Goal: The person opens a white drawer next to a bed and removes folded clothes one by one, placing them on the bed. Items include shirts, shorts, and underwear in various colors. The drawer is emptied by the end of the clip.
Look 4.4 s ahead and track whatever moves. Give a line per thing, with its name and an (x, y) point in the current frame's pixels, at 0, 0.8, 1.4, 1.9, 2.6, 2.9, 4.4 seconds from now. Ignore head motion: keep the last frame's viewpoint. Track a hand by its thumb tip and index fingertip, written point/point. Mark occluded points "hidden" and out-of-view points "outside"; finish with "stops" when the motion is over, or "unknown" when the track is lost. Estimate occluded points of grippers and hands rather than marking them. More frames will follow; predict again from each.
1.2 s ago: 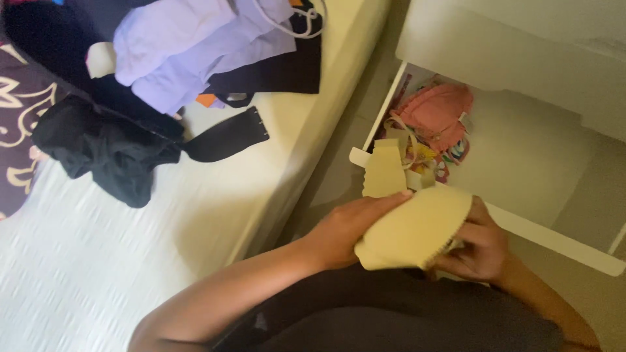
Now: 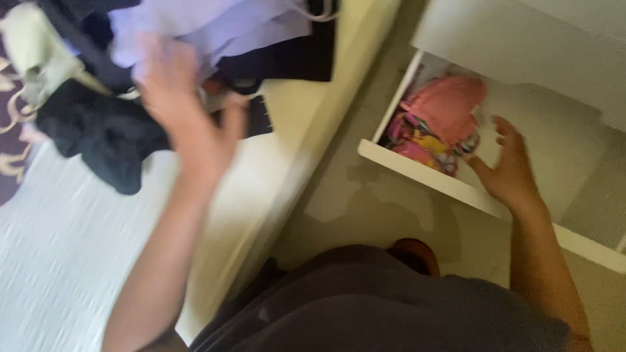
coral pink string bikini top: (445, 108) (447, 110) (453, 132) (424, 183) (382, 159) outside (24, 84)
blue and green striped bikini top: hidden hidden (440, 102) (440, 102) (440, 102) (440, 102) (436, 127)
left hand: (237, 96)/(189, 52) (380, 186)/(398, 175) (411, 192)/(406, 131) (396, 226)/(401, 218) (356, 166)/(355, 155) outside (385, 188)/(383, 137)
right hand: (465, 159)/(492, 118) (442, 128)/(469, 103) (444, 163)/(440, 158) (431, 165)/(425, 141) (476, 198)/(491, 160) (470, 174)/(474, 146) (449, 154)/(456, 152)

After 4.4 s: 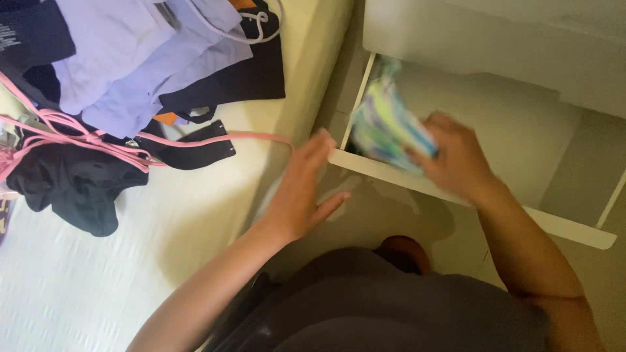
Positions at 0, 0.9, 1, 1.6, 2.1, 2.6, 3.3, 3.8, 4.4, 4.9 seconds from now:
blue and green striped bikini top: (389, 122) outside outside (7, 235) (11, 216) stops
pink and yellow floral bikini top: hidden (382, 145) (382, 144) (410, 131) (358, 245) (66, 231) (83, 234) (88, 254) stops
pink and orange bikini bottom: hidden (354, 131) (354, 131) hidden hidden (423, 163) (426, 127) (321, 255) (92, 224) (77, 230)
dark gray folded garment: hidden hidden hidden (380, 135) (380, 135) (380, 135) (380, 135) (380, 135) (390, 142) (416, 127)
left hand: (346, 194)/(331, 145) outside outside (166, 200)/(56, 222) (381, 233)/(390, 206) (26, 224)/(50, 220) (129, 240)/(37, 212) (314, 253)/(326, 239) (105, 228)/(71, 229) (82, 229)/(56, 235)
right hand: (408, 147)/(415, 144) (389, 157)/(387, 125) (392, 157)/(390, 123) (448, 133)/(456, 117) (391, 252)/(389, 231) (419, 149)/(418, 125) (461, 125)/(445, 110) (381, 213)/(377, 207) (401, 157)/(400, 125) (427, 127)/(425, 120)

